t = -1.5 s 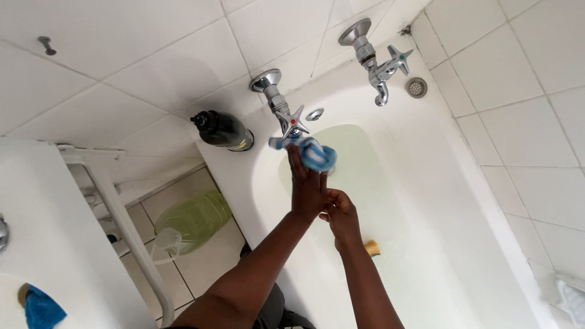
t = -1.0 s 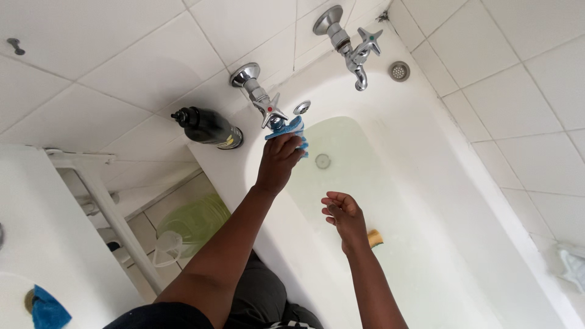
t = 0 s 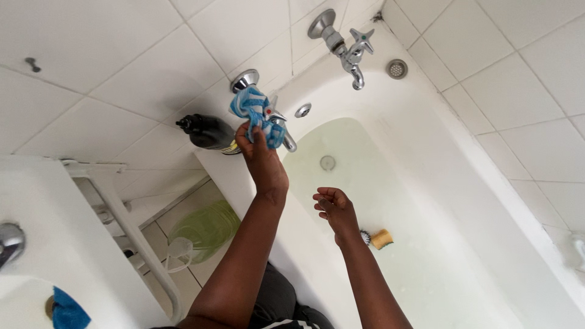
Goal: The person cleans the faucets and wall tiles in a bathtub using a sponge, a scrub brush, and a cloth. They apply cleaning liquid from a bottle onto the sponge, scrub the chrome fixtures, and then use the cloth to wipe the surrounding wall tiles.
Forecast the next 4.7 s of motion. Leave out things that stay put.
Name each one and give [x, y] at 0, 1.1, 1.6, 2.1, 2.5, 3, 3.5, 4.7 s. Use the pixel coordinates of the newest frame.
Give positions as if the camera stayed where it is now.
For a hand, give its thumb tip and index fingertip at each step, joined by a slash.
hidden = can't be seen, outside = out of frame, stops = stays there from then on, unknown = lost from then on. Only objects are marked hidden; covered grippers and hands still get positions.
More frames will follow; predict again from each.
blue and white striped cloth: [256, 112] [305, 116] [259, 182] [340, 141] [347, 58] [356, 82] [339, 33] [369, 160]
left hand: [256, 129]/[252, 122] [276, 118]/[277, 104] [276, 123]/[271, 111] [329, 154]/[329, 143] [347, 64]/[341, 61] [364, 91]/[355, 80] [341, 32]/[330, 27] [365, 171]/[370, 178]
right hand: [322, 202]/[319, 192] [307, 123]/[311, 118] [264, 183]/[268, 169] [326, 161]/[346, 129] [354, 140]/[361, 116] [359, 146]/[361, 133] [366, 152]/[367, 141] [402, 193]/[388, 187]

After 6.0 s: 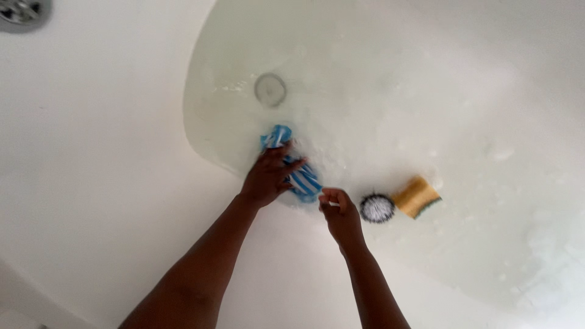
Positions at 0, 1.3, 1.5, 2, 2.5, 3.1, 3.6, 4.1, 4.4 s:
blue and white striped cloth: [292, 167] [24, 47] [173, 113] [306, 195] [275, 226] [226, 249] [222, 304] [214, 271] [210, 256]
left hand: [293, 187]/[303, 160] [65, 94]/[23, 49] [164, 142]/[158, 114] [288, 205]/[308, 187] [260, 257]/[263, 215] [197, 298]/[217, 295] [214, 251]/[212, 237] [226, 223]/[222, 230] [216, 274]/[215, 259]
right hand: [324, 203]/[323, 193] [296, 202]/[293, 188] [300, 201]/[298, 187] [315, 219]/[323, 187] [300, 216]/[281, 202] [223, 295]/[212, 231] [187, 288]/[195, 271] [238, 221]/[244, 189] [212, 257]/[198, 216]

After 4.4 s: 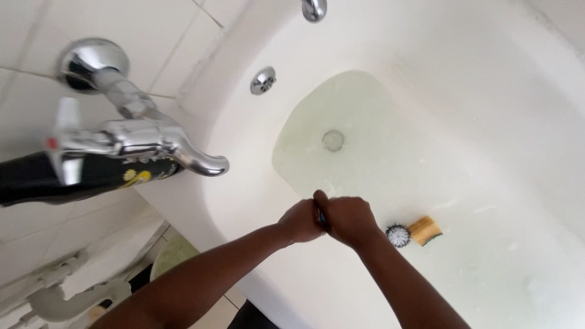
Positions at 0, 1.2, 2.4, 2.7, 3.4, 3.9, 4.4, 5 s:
blue and white striped cloth: [321, 218] hidden [294, 203] [281, 161] [264, 71] [254, 86] [280, 80] [252, 108]
left hand: [322, 228]/[318, 222] outside/[399, 325] [292, 220]/[296, 199] [271, 170]/[272, 149] [236, 107]/[233, 69] stops
right hand: [325, 216]/[320, 195] outside/[328, 296] [291, 216]/[306, 175] [309, 149]/[282, 160] [276, 68]/[278, 63] [250, 97]/[246, 91] [287, 84]/[289, 76] [253, 116]/[252, 107]

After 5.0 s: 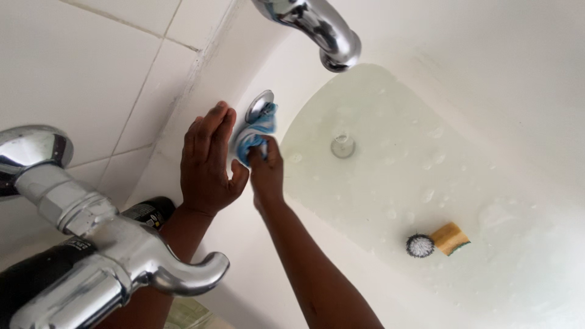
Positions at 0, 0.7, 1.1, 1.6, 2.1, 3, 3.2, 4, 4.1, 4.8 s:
blue and white striped cloth: [255, 137] [384, 271] outside outside outside hidden hidden hidden hidden hidden
left hand: [234, 157]/[229, 109] [328, 235]/[322, 207] outside outside unknown
right hand: [257, 147]/[256, 135] [428, 273]/[381, 250] outside outside outside unknown

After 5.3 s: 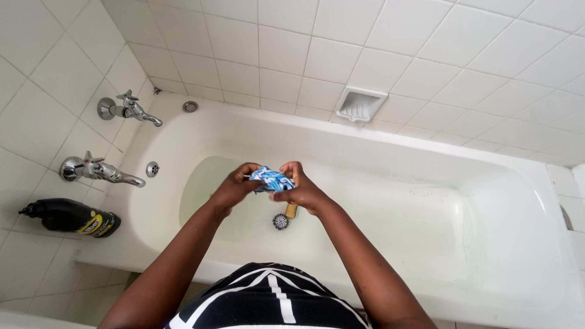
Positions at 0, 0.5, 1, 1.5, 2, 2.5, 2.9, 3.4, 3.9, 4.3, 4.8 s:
blue and white striped cloth: [271, 180] [273, 189] [279, 178] [295, 193] [280, 185] [284, 173] [294, 182] [292, 180] [282, 183] [298, 177] [312, 181]
left hand: [261, 182]/[264, 173] [272, 183]/[266, 169] [266, 166]/[270, 166] [281, 203]/[278, 197] [281, 179]/[283, 163] [274, 182]/[268, 173] [270, 180]/[259, 169] [255, 188]/[250, 178] [268, 147]/[266, 149] [299, 171]/[302, 163] [278, 172]/[289, 167]
right hand: [270, 200]/[286, 164] [296, 169]/[289, 173] [289, 181]/[285, 161] [301, 172]/[294, 166] [302, 173]/[292, 178] [322, 151]/[317, 151] [323, 157]/[322, 147] [336, 185]/[325, 172] [316, 165]/[314, 164] [305, 151]/[294, 159] [318, 156]/[314, 151]

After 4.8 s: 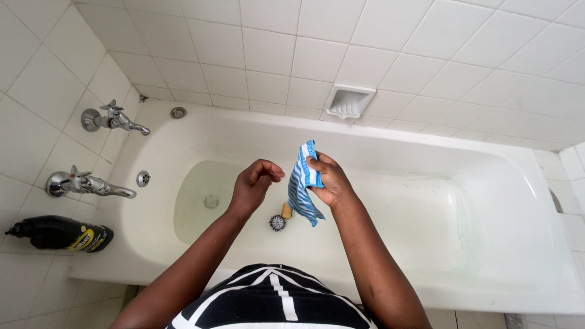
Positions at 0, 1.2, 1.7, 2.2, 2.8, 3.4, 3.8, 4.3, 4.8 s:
blue and white striped cloth: [304, 183] [343, 242] outside outside outside outside outside outside outside
left hand: [269, 176]/[280, 170] [318, 244]/[332, 232] outside outside outside outside outside outside outside
right hand: [309, 158]/[305, 152] [371, 254]/[387, 236] outside outside outside outside outside outside outside

